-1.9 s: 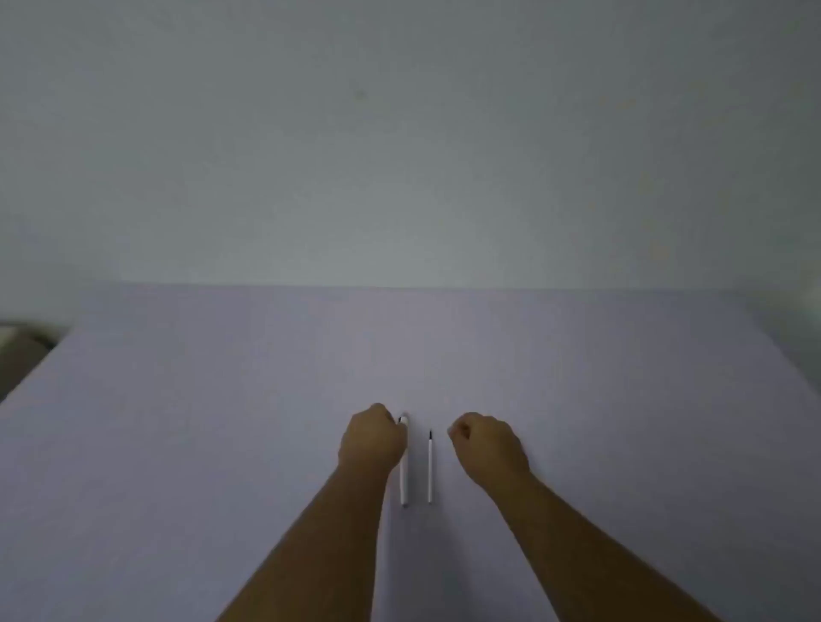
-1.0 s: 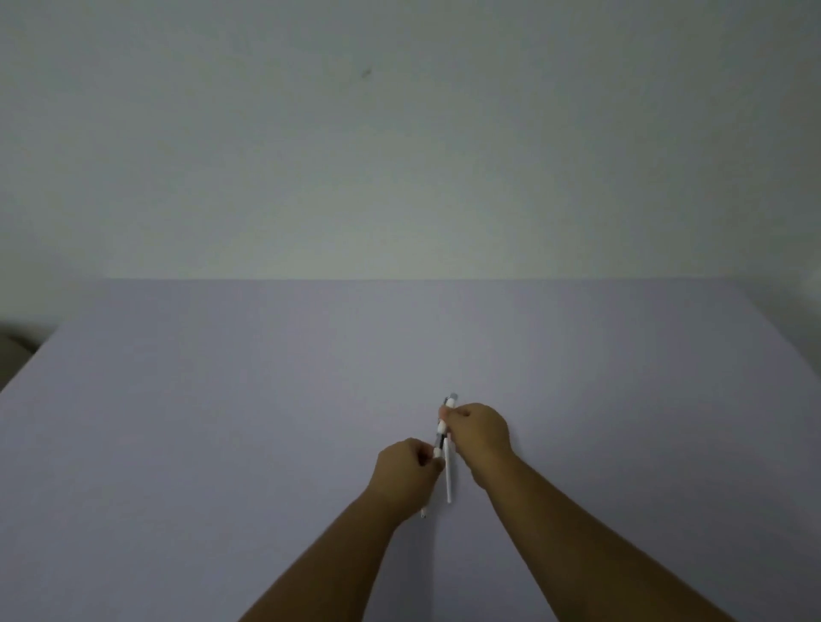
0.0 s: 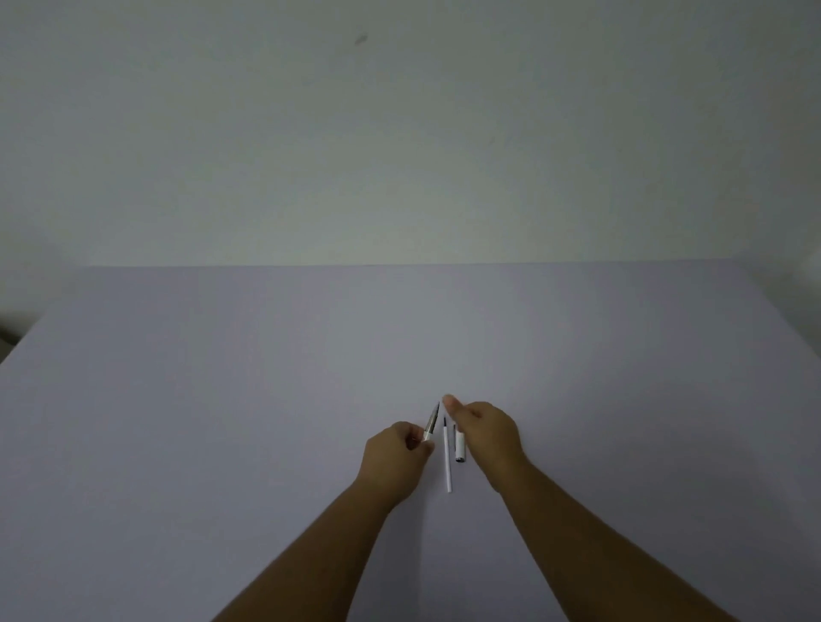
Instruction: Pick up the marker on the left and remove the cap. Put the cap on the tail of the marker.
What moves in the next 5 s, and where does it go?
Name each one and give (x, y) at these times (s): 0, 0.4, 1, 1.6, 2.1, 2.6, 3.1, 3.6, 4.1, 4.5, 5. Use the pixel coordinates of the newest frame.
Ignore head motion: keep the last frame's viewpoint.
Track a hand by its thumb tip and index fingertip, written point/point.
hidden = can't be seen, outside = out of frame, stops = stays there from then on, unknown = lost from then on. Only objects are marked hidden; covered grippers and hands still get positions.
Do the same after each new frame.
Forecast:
white pen barrel: (427, 440) (430, 430) (423, 442) (423, 438) (425, 434) (427, 433) (423, 434) (408, 432) (376, 444) hidden hidden
silver pen grip section: (432, 418) (445, 414) (437, 437) (439, 433) (441, 429) (443, 426) (449, 425) (453, 401) (432, 436) (418, 433) hidden
clear refill with dark ink: hidden hidden hidden hidden hidden hidden hidden (436, 426) (394, 425) (389, 422) (411, 411)
left hand: (425, 434)/(424, 435) (427, 426)/(441, 438) (414, 433)/(419, 444) (416, 427)/(419, 441) (418, 422)/(419, 437) (418, 422)/(420, 436) (417, 425)/(418, 440) (422, 417)/(423, 421) (387, 428)/(394, 435) (385, 429)/(391, 437) (412, 417)/(416, 425)
right hand: (445, 398)/(452, 423) (438, 408)/(434, 415) (433, 427)/(439, 434) (434, 427)/(435, 428) (437, 415)/(442, 427) (436, 426)/(438, 419) (438, 431)/(437, 419) (445, 398)/(448, 384) (428, 445)/(430, 416) (416, 431)/(425, 412) (418, 403)/(418, 413)

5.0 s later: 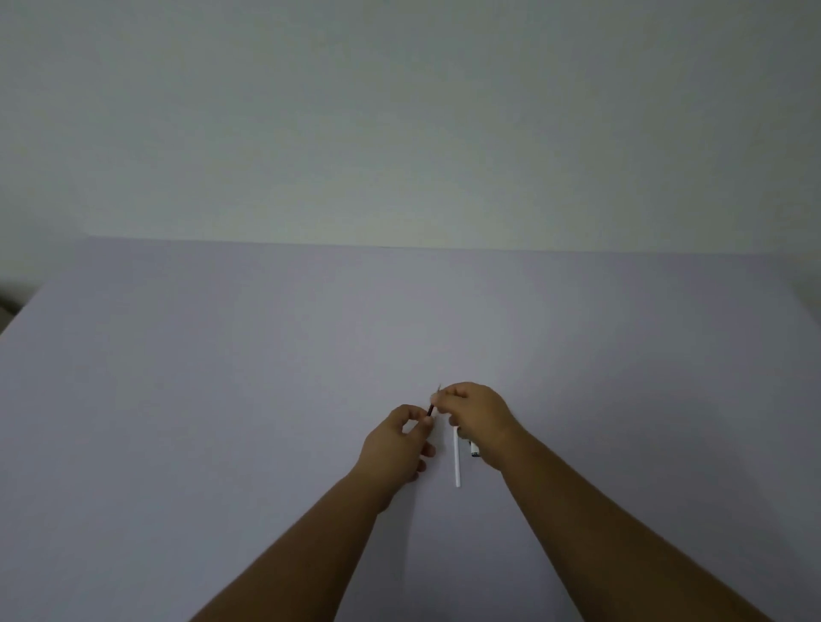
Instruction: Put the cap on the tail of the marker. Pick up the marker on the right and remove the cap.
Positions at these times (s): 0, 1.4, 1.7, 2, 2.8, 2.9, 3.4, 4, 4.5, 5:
white pen barrel: hidden (400, 431) (399, 436) (413, 435) (407, 426) (399, 427) (359, 426) (377, 429) (418, 438) (439, 438)
silver pen grip section: hidden (425, 423) (425, 423) (425, 423) (421, 423) (420, 423) (418, 422) (435, 396) (446, 423) (478, 420)
white pen refill: (455, 453) (456, 450) (453, 447) (445, 395) (425, 413) (414, 416) (375, 409) (398, 422) hidden hidden
clear refill with dark ink: (432, 407) hidden hidden (471, 452) stops
left hand: (428, 410)/(432, 419) (405, 433)/(403, 432) (406, 438)/(404, 434) (418, 433)/(418, 433) (415, 420)/(417, 422) (414, 413)/(413, 415) (370, 416)/(375, 419) (390, 418)/(392, 421) (433, 436)/(424, 441) (456, 436)/(451, 444)
right hand: (435, 395)/(435, 407) (452, 422)/(462, 432) (448, 424)/(457, 435) (453, 375)/(448, 391) (433, 391)/(430, 399) (422, 397)/(419, 405) (429, 416)/(415, 415) (440, 391)/(426, 391) (450, 417)/(438, 413) (461, 426)/(467, 425)

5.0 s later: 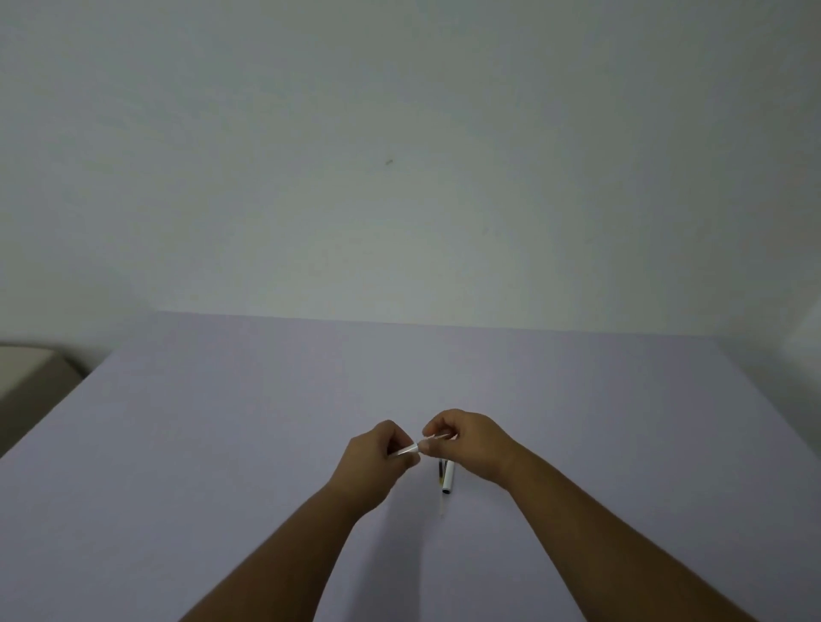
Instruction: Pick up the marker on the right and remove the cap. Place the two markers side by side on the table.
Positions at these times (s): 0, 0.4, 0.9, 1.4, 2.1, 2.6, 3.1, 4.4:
white pen barrel: (404, 450) (414, 452) (416, 450) (421, 452) (418, 452) (417, 453) (417, 452) (399, 476)
white pen cap: (448, 476) (448, 476) (448, 476) (448, 476) (448, 476) (448, 476) (448, 476) (452, 434)
silver pen grip section: (435, 439) (432, 446) (440, 445) (437, 449) (445, 447) (434, 451) hidden (413, 438)
left hand: (419, 451)/(411, 453) (425, 454)/(417, 455) (429, 452)/(420, 452) (429, 454)/(421, 454) (429, 453)/(421, 454) (428, 455)/(418, 455) (426, 454)/(418, 455) (402, 457)/(415, 465)
right hand: (421, 441)/(426, 442) (431, 438)/(436, 453) (432, 442)/(438, 448) (430, 434)/(440, 456) (434, 452)/(437, 454) (430, 440)/(435, 458) (429, 447)/(435, 455) (454, 431)/(448, 440)

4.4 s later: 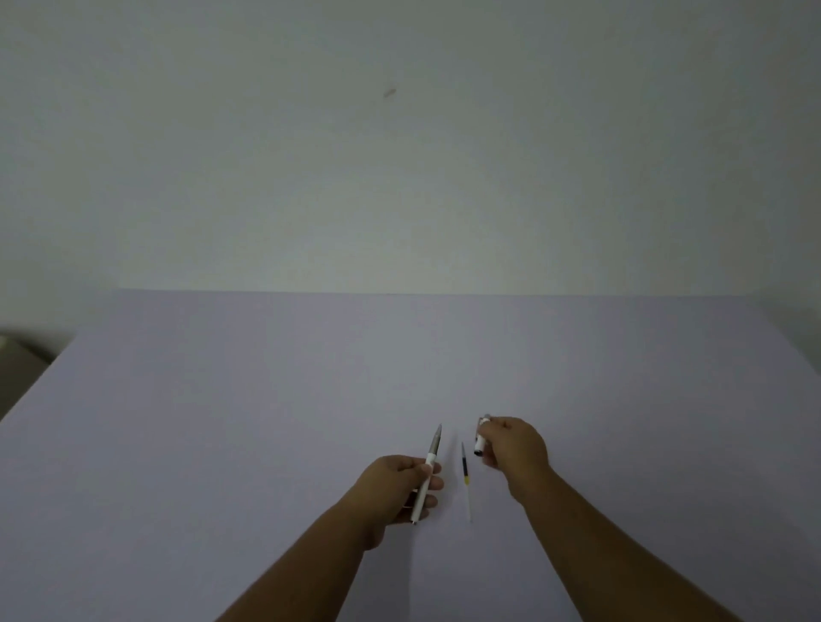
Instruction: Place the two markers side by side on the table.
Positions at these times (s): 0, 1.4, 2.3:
white pen barrel: (423, 487) (437, 516) (450, 496)
white pen cap: (482, 435) (453, 449) (448, 446)
left hand: (426, 464)/(441, 474) (440, 485)/(460, 492) (449, 474)/(447, 470)
right hand: (482, 427)/(477, 440) (445, 443)/(445, 450) (467, 475)/(469, 477)

